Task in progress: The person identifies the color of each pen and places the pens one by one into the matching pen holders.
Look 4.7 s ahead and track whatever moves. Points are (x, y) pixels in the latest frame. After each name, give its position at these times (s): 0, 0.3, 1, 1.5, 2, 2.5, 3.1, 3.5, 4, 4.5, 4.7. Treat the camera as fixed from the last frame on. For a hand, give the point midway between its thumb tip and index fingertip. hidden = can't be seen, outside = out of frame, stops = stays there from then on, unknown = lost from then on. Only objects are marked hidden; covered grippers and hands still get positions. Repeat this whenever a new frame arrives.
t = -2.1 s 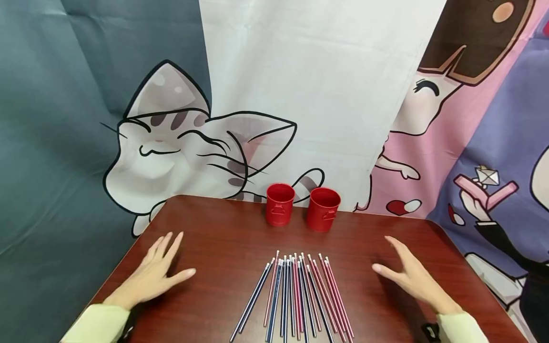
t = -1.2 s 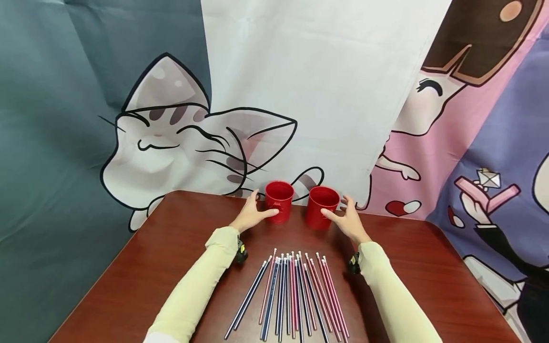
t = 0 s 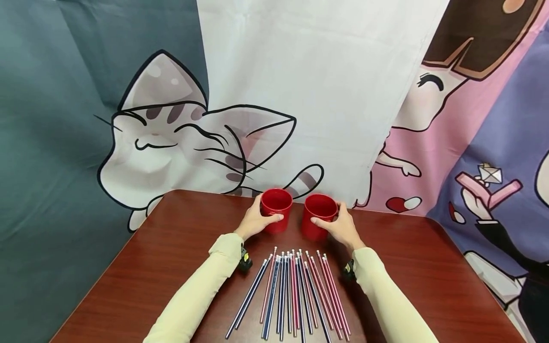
red pen holder cup: (275, 211) (274, 217) (269, 231) stops
red pen holder cup: (319, 216) (320, 226) (322, 236) stops
pink striped pencil: (337, 294) (337, 294) (337, 294) (337, 294) (337, 294) (337, 294) (342, 305) (341, 305) (340, 305) (342, 299) (345, 287)
left hand: (273, 205) (271, 212) (266, 226) stops
right hand: (324, 212) (325, 221) (327, 232) (332, 234) (337, 267) (335, 277) (332, 278) (333, 281) (332, 281) (337, 271) (343, 261)

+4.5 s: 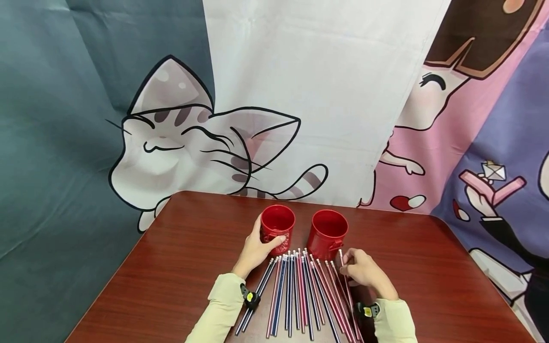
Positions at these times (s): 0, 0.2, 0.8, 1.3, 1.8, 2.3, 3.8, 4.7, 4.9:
pink striped pencil: (349, 294) (351, 283) (349, 254) (338, 242) (319, 224) (296, 202) (280, 223) (281, 215) (281, 215)
right hand: (343, 269) (349, 259) (351, 238) (339, 228) (322, 207) (299, 187) (279, 220) (306, 235) (322, 250)

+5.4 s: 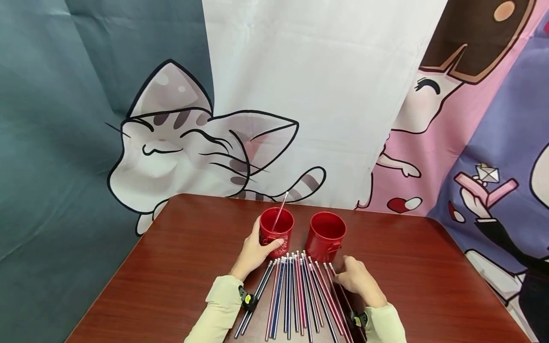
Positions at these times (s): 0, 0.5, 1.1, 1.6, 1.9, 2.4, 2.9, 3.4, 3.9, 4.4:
pink striped pencil: (347, 302) (346, 303) (343, 301) (338, 286) (332, 269) (323, 237) (302, 216) (288, 200) (284, 208) (280, 219)
right hand: (338, 277) (342, 285) (337, 284) (335, 264) (334, 250) (325, 224) (302, 201) (292, 189) (286, 200) (280, 215)

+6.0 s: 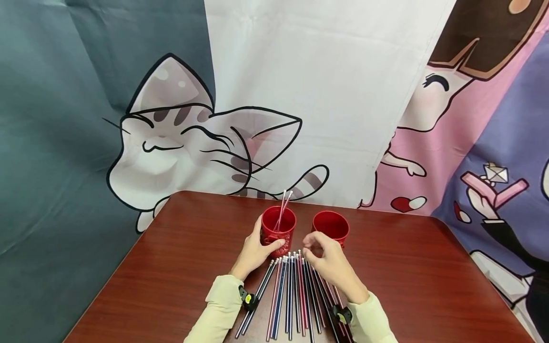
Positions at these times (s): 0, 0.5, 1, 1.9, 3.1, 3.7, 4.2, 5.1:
pink striped pencil: (341, 304) (341, 304) (341, 304) (333, 287) (293, 202) (286, 212) (281, 225) (288, 212)
right hand: (303, 250) (333, 278) (336, 282) (327, 260) (298, 187) (286, 206) (282, 221) (303, 228)

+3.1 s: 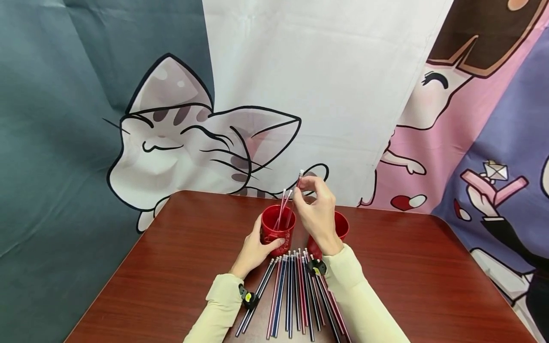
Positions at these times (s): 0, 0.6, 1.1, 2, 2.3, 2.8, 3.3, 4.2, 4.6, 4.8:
pink striped pencil: (293, 201) (285, 211) (280, 224) (288, 211) stops
pink striped pencil: (335, 301) (335, 301) (335, 301) (335, 301) (335, 301) (335, 301) (334, 302) (327, 295) (311, 259) (309, 235)
right hand: (297, 186) (285, 205) (281, 220) (302, 227) (313, 249) (322, 275) (325, 277) (317, 268) (310, 232) (311, 218)

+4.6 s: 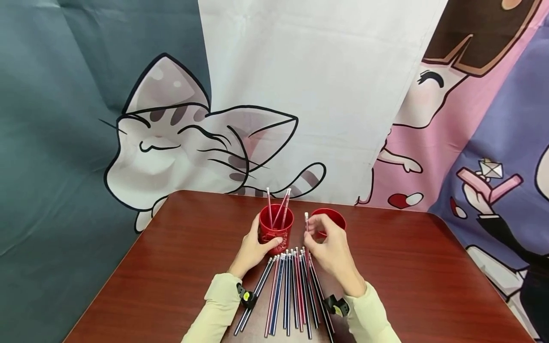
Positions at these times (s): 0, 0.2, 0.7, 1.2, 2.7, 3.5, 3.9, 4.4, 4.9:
pink striped pencil: (308, 257) (306, 234) (292, 201) (284, 206) (263, 212) stops
right hand: (307, 231) (308, 217) (298, 187) (285, 197) (285, 228) (314, 269) (316, 276) stops

